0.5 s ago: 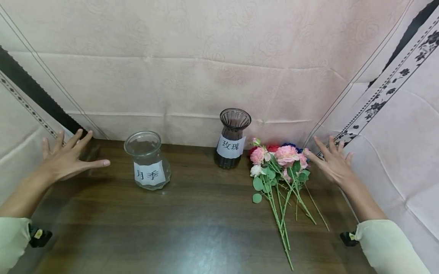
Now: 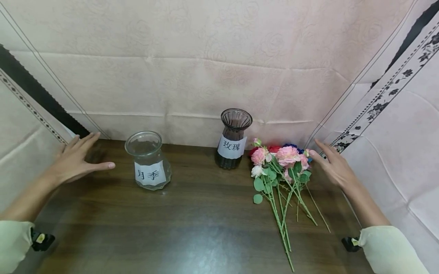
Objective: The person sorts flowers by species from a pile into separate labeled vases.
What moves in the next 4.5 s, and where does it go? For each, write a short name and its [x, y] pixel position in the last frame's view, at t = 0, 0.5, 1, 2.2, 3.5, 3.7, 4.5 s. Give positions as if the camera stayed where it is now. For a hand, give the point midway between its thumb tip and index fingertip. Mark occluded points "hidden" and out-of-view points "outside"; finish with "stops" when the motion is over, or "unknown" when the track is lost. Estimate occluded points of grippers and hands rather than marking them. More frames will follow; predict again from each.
pink rose sprig: [282, 170] [282, 170] [282, 170] [282, 170] [283, 168] [283, 167] [292, 156]
left hand: [104, 147] [119, 156] [132, 163] [145, 166] [147, 170] stops
right hand: [313, 145] [314, 152] [311, 159] [304, 187] [295, 198] [295, 197] [293, 191]

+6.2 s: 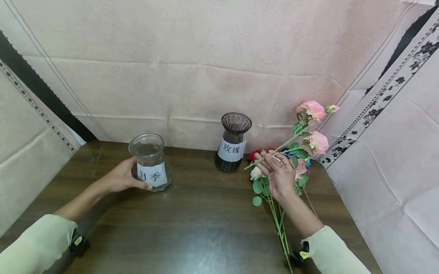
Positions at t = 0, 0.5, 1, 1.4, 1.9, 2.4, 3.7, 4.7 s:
pink rose sprig: [299, 138] [296, 131] [286, 125] [276, 119] [259, 112] [244, 111] [196, 119] [177, 125]
right hand: [267, 153] [257, 146] [245, 139] [235, 134] [218, 128] [203, 126] [164, 139] [154, 145]

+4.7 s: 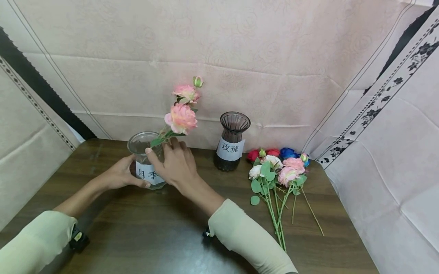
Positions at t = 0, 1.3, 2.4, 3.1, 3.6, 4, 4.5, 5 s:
pink rose sprig: [176, 124] [156, 132] stops
right hand: [153, 144] [186, 163] [210, 173] [228, 175] [243, 174] [254, 176] [266, 177] [278, 183]

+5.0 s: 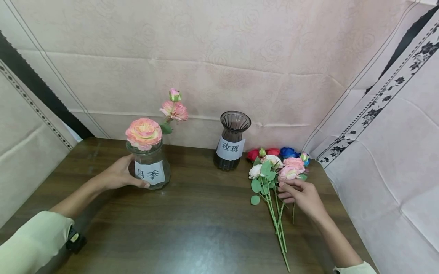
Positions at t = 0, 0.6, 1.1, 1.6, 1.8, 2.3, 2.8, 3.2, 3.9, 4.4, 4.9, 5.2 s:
pink rose sprig: [292, 176] [292, 176] [292, 176] [293, 180] [293, 179] [295, 176] [303, 173] [308, 170] [309, 164] [300, 161] [288, 157] [281, 154]
right hand: [279, 183] [286, 195] [282, 204] [280, 200] [281, 196] [282, 193] [288, 186] [290, 179] [287, 169] [278, 164] [264, 159] [256, 156]

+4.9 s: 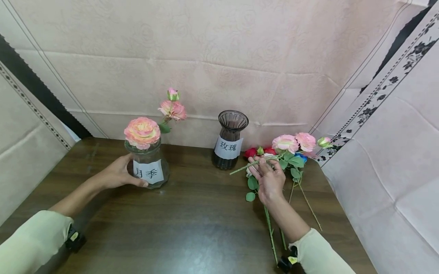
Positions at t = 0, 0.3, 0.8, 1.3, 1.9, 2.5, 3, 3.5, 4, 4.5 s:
pink rose sprig: [284, 155] [276, 151] [269, 145] [260, 141] [249, 135] [230, 128] [209, 128] [185, 131] [175, 128] [172, 127]
right hand: [261, 158] [254, 154] [244, 148] [235, 142] [223, 136] [201, 129] [181, 130] [158, 141] [159, 147] [155, 150]

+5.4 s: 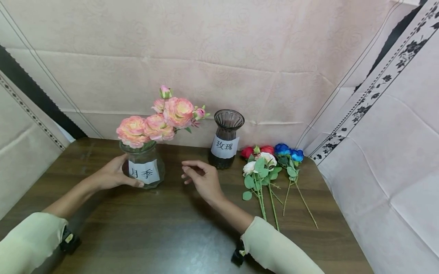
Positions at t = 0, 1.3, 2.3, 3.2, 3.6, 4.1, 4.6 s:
right hand: [181, 166] [226, 170] [260, 175] [263, 197] [257, 207] [253, 203] [249, 194]

